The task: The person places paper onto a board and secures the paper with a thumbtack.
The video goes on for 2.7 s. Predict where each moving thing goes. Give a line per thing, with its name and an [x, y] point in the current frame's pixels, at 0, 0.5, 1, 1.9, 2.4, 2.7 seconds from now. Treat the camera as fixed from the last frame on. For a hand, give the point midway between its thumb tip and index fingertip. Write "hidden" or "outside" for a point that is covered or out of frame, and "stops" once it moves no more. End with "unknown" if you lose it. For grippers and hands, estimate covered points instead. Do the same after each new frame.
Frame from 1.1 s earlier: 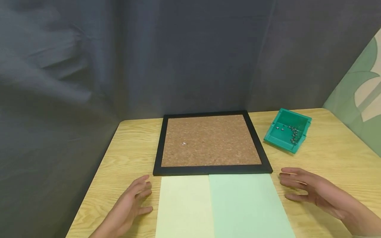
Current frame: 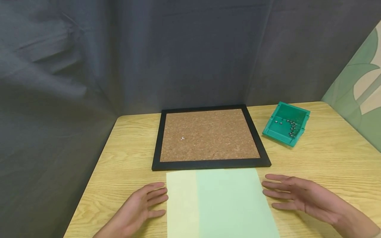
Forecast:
green paper sheet: [232, 204] [224, 204] [210, 205] [213, 206] [211, 207] [208, 205]
yellow paper sheet: [185, 205] [181, 204] [249, 224] [252, 222] stops
left hand: [165, 184] [170, 183] [175, 187] [189, 193] [187, 190] [184, 187]
right hand: [279, 179] [269, 178] [253, 182] [254, 187] [254, 187] [254, 179]

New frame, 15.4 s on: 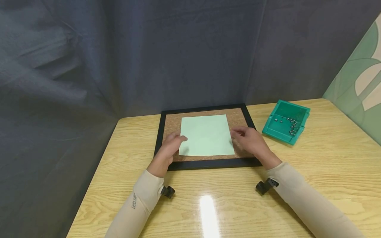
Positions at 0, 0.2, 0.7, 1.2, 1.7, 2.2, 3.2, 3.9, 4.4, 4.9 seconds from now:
green paper sheet: [206, 135] [206, 135] [206, 135] [206, 135] [207, 146] stops
black-framed corkboard: [208, 135] [208, 135] [208, 135] [208, 135] [208, 135] [208, 135] [207, 135] [208, 141] [209, 146] [209, 146]
left hand: [187, 133] [191, 133] [203, 152] [197, 157] [201, 161] [198, 167] [199, 163] [199, 175] [200, 181] [197, 162]
right hand: [235, 131] [227, 140] [226, 151] [225, 154] [222, 159] [224, 166] [225, 165] [229, 175] [231, 181] [224, 165]

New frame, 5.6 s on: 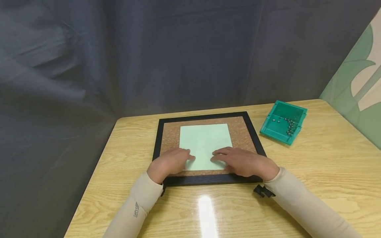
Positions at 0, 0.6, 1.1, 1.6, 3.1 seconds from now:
right hand: [223, 164] [224, 160] [224, 161] [224, 161] [281, 116]

